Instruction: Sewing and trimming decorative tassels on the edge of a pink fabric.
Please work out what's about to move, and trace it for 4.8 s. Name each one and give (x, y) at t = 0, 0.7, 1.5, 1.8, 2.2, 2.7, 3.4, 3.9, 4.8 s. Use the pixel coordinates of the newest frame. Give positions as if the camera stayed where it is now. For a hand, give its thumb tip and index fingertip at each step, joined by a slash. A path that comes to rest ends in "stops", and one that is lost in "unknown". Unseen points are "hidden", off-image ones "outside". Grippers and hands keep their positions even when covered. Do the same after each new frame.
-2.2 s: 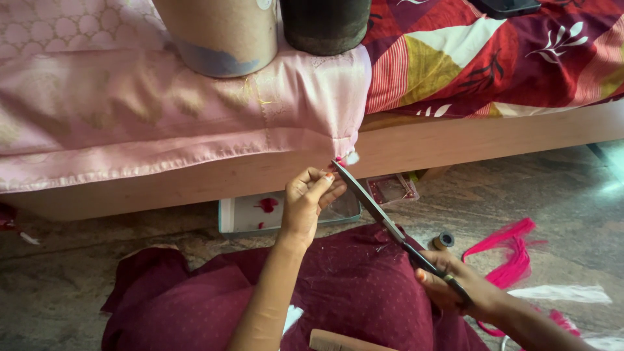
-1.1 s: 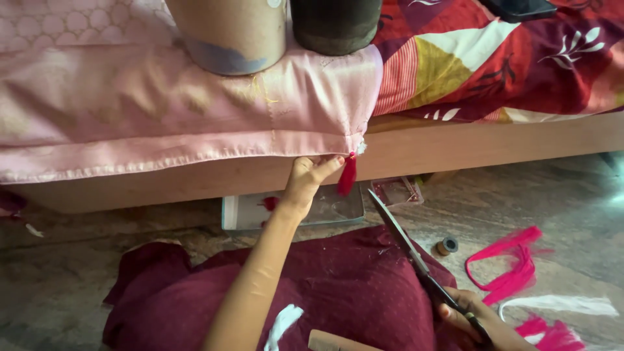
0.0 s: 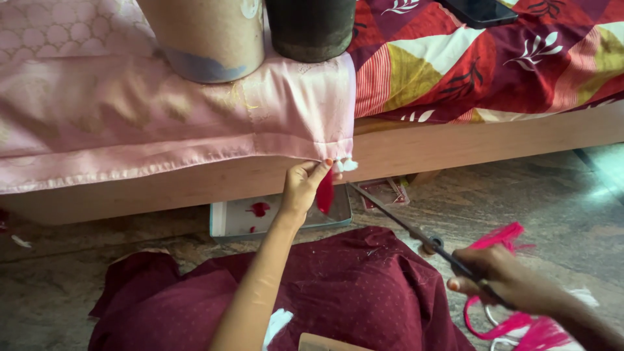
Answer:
large black-handled scissors: (434, 247) (423, 190) (411, 191) (397, 183) (397, 186) (393, 192) (396, 190) (394, 193) (401, 191)
pink thread bundle on a needle: (325, 192) (322, 198) (321, 205) stops
pink satin fabric with tassels: (175, 115) (167, 116) (168, 118) (168, 117) (168, 119) (168, 119) (169, 120) (163, 123) (169, 121)
left hand: (328, 162)/(335, 167) (325, 167)/(335, 169) (319, 179)/(334, 183) (319, 181)/(332, 180) (320, 182)/(332, 183) (316, 183)/(328, 186) (318, 183)/(330, 187) stops
right hand: (453, 282)/(460, 285) (442, 235)/(465, 214) (432, 240)/(438, 199) (416, 227)/(408, 177) (416, 228)/(403, 178) (414, 238)/(417, 199) (419, 233)/(403, 181) (416, 237)/(399, 187) (422, 235)/(430, 205)

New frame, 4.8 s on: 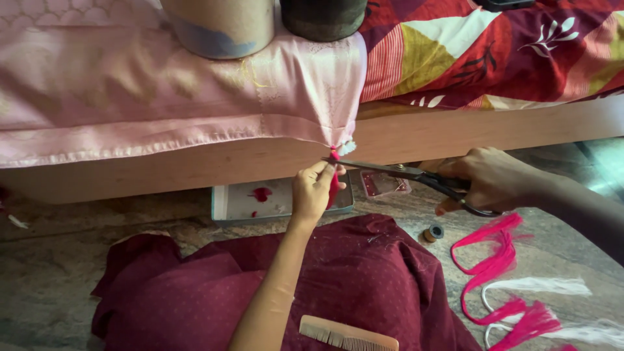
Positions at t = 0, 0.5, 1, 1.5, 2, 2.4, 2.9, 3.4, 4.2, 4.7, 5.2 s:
large black-handled scissors: (414, 175) (440, 245) hidden hidden hidden hidden hidden hidden hidden hidden hidden
pink thread bundle on a needle: (332, 189) (325, 190) (328, 203) (325, 219) (367, 286) (366, 288) (365, 285) (373, 279) stops
pink satin fabric with tassels: (184, 95) (207, 95) (207, 95) (207, 95) (207, 95) (207, 95) (207, 95) (196, 91) (197, 91) (192, 89) (201, 87)
left hand: (332, 164)/(342, 168) (320, 166)/(331, 167) (324, 183)/(336, 185) (309, 191)/(320, 191) (289, 199)/(284, 204) (298, 181)/(298, 176) (316, 141)/(339, 145) (345, 153)/(351, 156) (359, 158)/(360, 158) (328, 127)/(358, 126) (352, 137)/(368, 141)
right hand: (435, 219)/(443, 190) (447, 279)/(452, 263) outside (340, 250)/(341, 259) (390, 312)/(389, 313) (388, 317)/(388, 311) (383, 313)/(388, 305) (378, 192)/(376, 186) (372, 150)/(372, 130) (382, 135)/(375, 133) (389, 136)/(383, 136)

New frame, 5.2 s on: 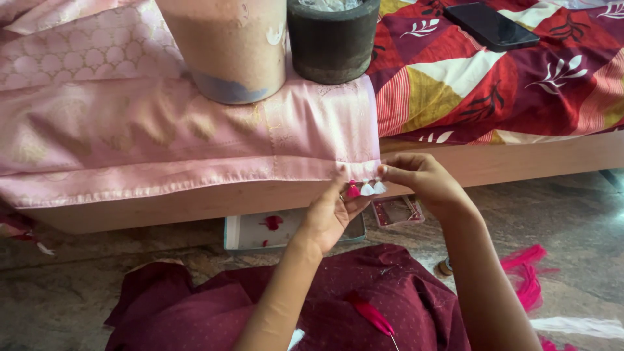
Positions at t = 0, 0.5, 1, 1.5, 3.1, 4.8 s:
left hand: (345, 172)/(361, 175) (362, 198)/(371, 195) (355, 220)/(360, 220) (364, 201)/(367, 202) (299, 182)/(349, 172) (299, 182)/(345, 173)

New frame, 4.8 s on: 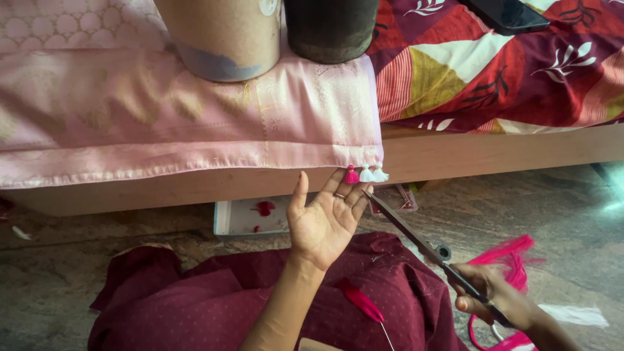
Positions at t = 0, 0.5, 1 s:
left hand: (299, 173)/(348, 165) (335, 170)/(354, 172) (353, 174)/(355, 169)

